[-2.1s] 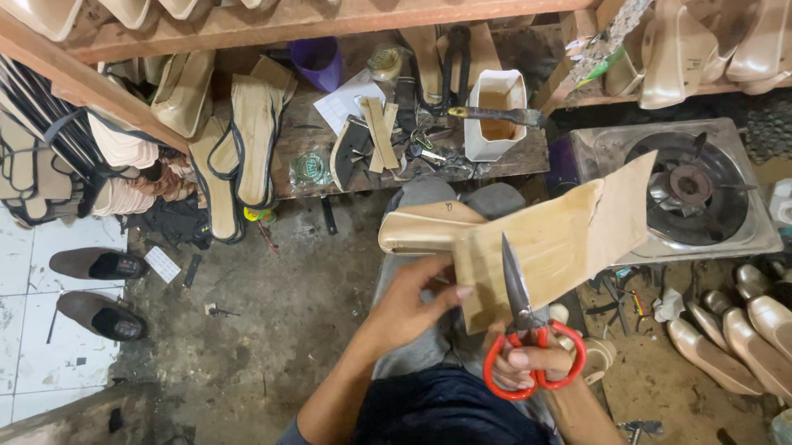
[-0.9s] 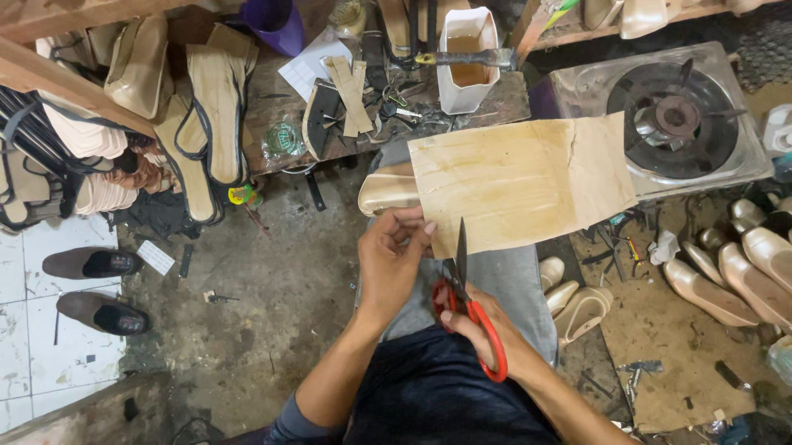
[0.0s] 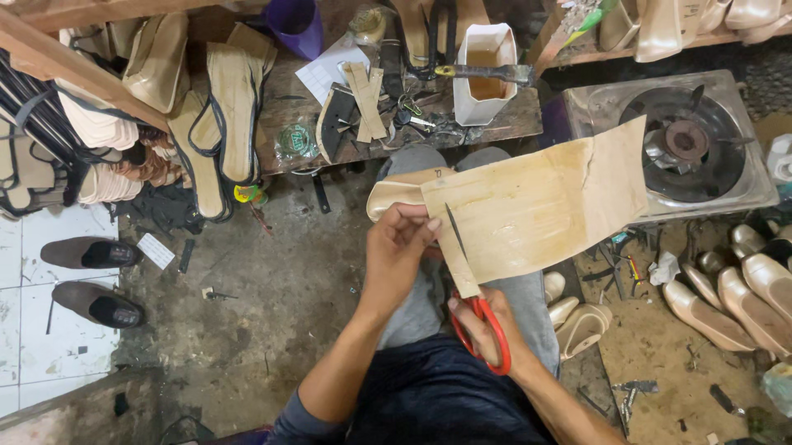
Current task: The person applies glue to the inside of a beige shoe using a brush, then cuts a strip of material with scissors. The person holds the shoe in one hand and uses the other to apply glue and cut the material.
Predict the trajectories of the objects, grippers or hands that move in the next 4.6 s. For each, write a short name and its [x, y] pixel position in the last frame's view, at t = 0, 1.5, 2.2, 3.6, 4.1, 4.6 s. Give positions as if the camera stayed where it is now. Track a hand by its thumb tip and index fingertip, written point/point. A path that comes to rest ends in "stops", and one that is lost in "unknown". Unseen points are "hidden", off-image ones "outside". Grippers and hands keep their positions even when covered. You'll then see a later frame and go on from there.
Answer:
red-handled scissors: [471, 297] [558, 281] [495, 345] [475, 301] [478, 276] [555, 260]
tan sheet of material: [542, 208] [582, 208] [504, 174] [547, 204] [577, 224] [587, 223]
narrow tan strip: [450, 241] [371, 109] [371, 109] [371, 109] [371, 109] hidden
narrow tan strip: hidden hidden hidden [436, 251] [413, 218] [356, 108]
left hand: [437, 229]/[432, 215] [431, 222]/[432, 221] [437, 220]/[431, 215] [434, 227]/[425, 228] [410, 198]/[411, 186] [481, 257]/[478, 239]
right hand: [454, 305]/[461, 322] [520, 292]/[527, 293] [478, 357]/[479, 358] [466, 318]/[473, 331] [460, 289]/[472, 307] [521, 266]/[524, 276]

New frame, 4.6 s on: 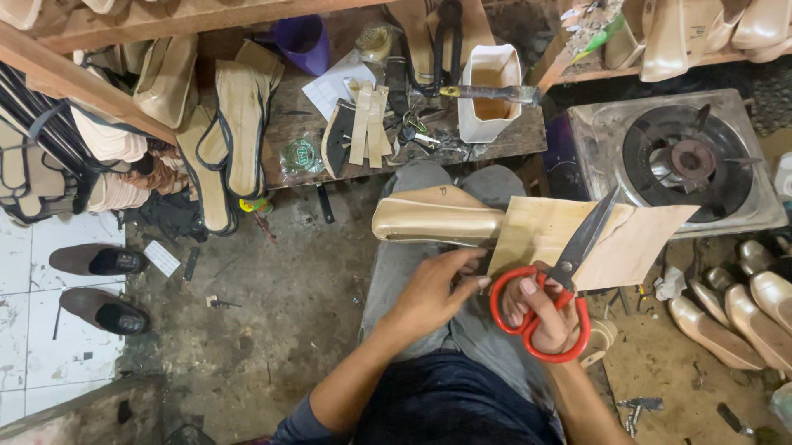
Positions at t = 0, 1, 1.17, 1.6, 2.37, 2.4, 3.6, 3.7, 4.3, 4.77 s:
red-handled scissors: [558, 279] [471, 307] [473, 307] [462, 304] [470, 305] [473, 305] [510, 268] [518, 272] [468, 324] [464, 306]
tan sheet of material: [592, 242] [531, 195] [536, 190] [532, 179] [541, 210] [549, 209] [577, 231] [568, 228] [514, 177] [526, 182]
narrow tan strip: hidden hidden hidden hidden [429, 249] [428, 251] [369, 128] stops
left hand: [484, 275]/[482, 257] [438, 254]/[432, 221] [437, 254]/[432, 221] [422, 255]/[416, 227] [427, 230]/[422, 227] [427, 233]/[421, 231] [470, 269]/[476, 256] [468, 266]/[474, 252] [427, 235]/[422, 233] [429, 241]/[424, 240]
right hand: [524, 285]/[527, 294] [454, 313]/[458, 319] [455, 311]/[461, 332] [444, 318]/[453, 327] [457, 323]/[474, 347] [462, 326]/[480, 350] [485, 282]/[491, 296] [488, 289]/[495, 303] [448, 335]/[454, 329] [446, 312]/[458, 328]

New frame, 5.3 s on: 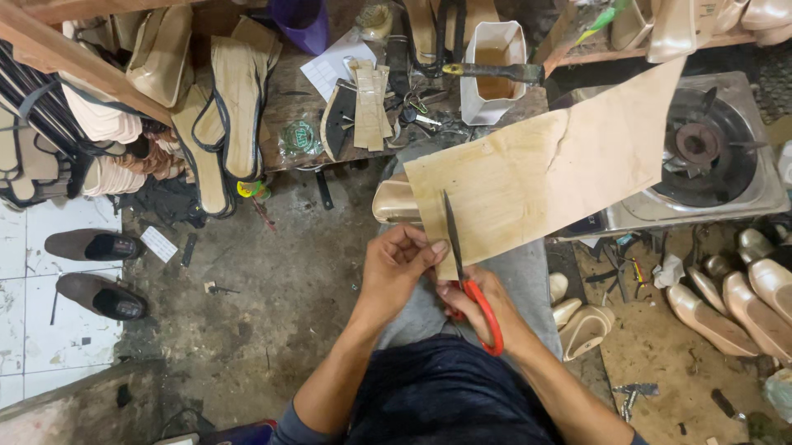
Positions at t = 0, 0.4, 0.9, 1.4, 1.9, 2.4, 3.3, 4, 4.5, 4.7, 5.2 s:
red-handled scissors: [464, 279] [463, 284] [471, 279] [477, 256] [497, 257] [460, 323] [461, 277] [473, 285] [477, 272] [488, 266] [506, 266]
tan sheet of material: [542, 171] [533, 180] [567, 190] [566, 205] [560, 212] [522, 163] [550, 184] [552, 208] [560, 217] [570, 211] [566, 229]
narrow tan strip: hidden hidden [442, 263] [364, 117] [367, 107] [367, 107] [367, 107] [367, 107] hidden hidden hidden
narrow tan strip: hidden hidden hidden hidden hidden hidden hidden [445, 259] [383, 141] [369, 101] [369, 101]
left hand: [439, 244]/[432, 246] [422, 217]/[413, 215] [436, 242]/[428, 243] [351, 111]/[345, 95] [458, 243]/[462, 230] [418, 210]/[413, 211] [437, 243]/[434, 243] [441, 236]/[436, 236] [377, 136]/[373, 116] [389, 154]/[393, 151] [444, 235]/[451, 226]
right hand: [443, 287]/[447, 295] [446, 299]/[458, 313] [460, 292]/[460, 299] [455, 275]/[471, 291] [470, 279]/[485, 296] [442, 332]/[447, 330] [442, 285]/[443, 297] [465, 304]/[466, 311] [454, 283]/[462, 299] [462, 280]/[474, 293] [481, 286]/[494, 294]

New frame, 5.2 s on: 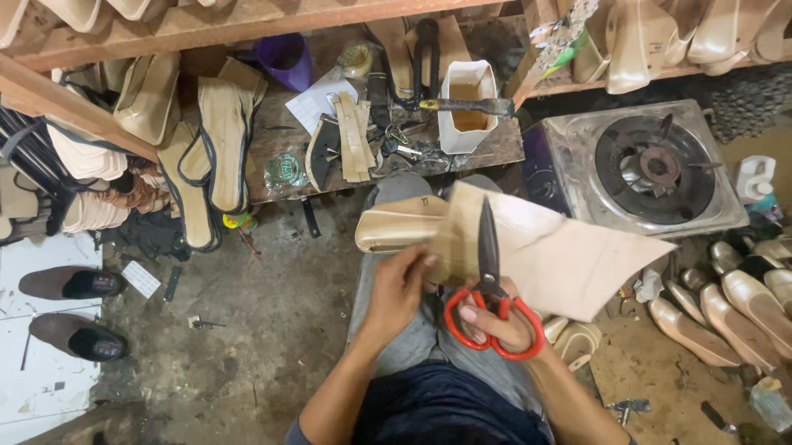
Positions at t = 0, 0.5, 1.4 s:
red-handled scissors: [490, 289] [632, 227] [558, 108]
tan sheet of material: [544, 251] [337, 251] [249, 289]
left hand: [429, 261]/[436, 251] [234, 298]/[245, 280] [205, 366]/[210, 350]
right hand: [467, 310]/[480, 317] [603, 222]/[620, 225] [560, 125]/[573, 106]

